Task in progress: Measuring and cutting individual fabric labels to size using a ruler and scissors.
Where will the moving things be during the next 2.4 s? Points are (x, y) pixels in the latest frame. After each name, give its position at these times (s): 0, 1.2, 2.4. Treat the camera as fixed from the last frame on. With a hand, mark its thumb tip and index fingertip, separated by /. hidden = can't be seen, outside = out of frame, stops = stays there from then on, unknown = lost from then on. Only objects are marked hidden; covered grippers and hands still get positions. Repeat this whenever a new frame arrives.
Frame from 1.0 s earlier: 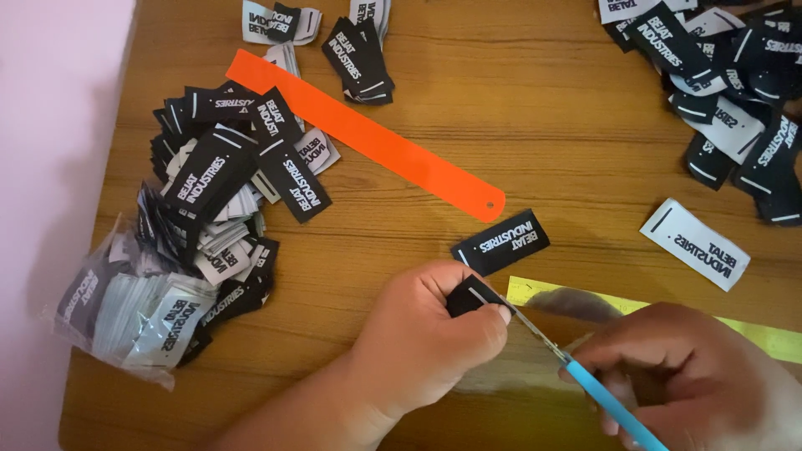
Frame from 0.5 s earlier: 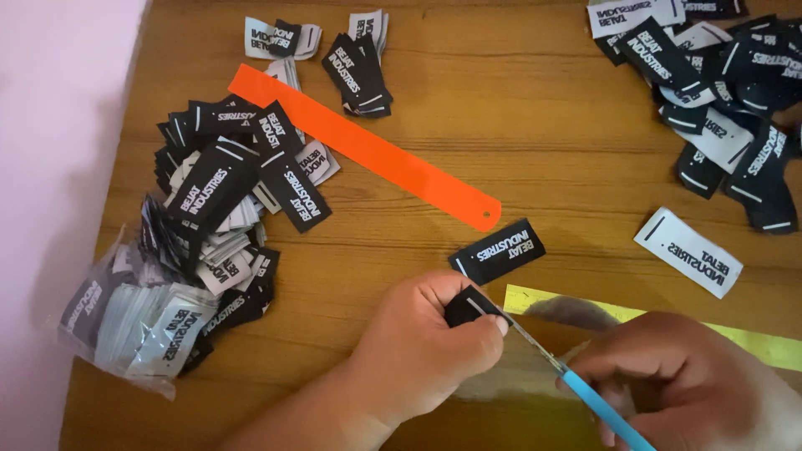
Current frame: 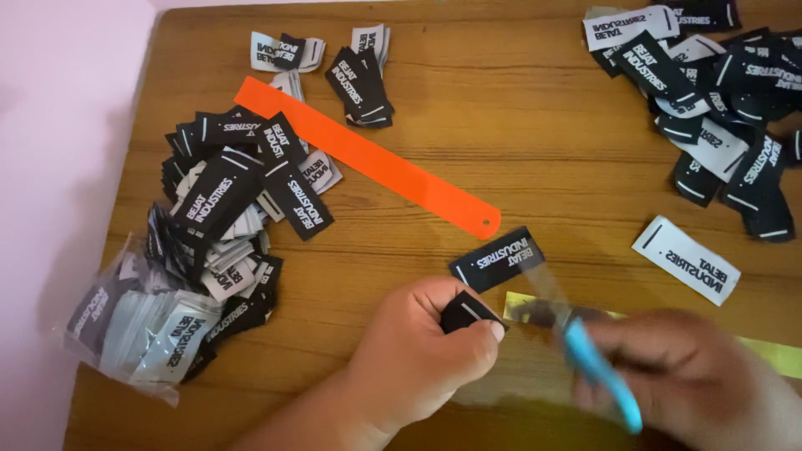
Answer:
blue-handled scissors: (574, 333) (548, 244) (548, 244)
black fabric label: (469, 313) (494, 323) (490, 354)
shiny yellow metal ruler: (695, 338) (754, 413) (714, 393)
left hand: (495, 331)/(463, 345) (504, 301)/(517, 307) (511, 315)/(510, 312)
right hand: (594, 389)/(569, 383) (622, 363)/(617, 350) (612, 336)/(595, 302)

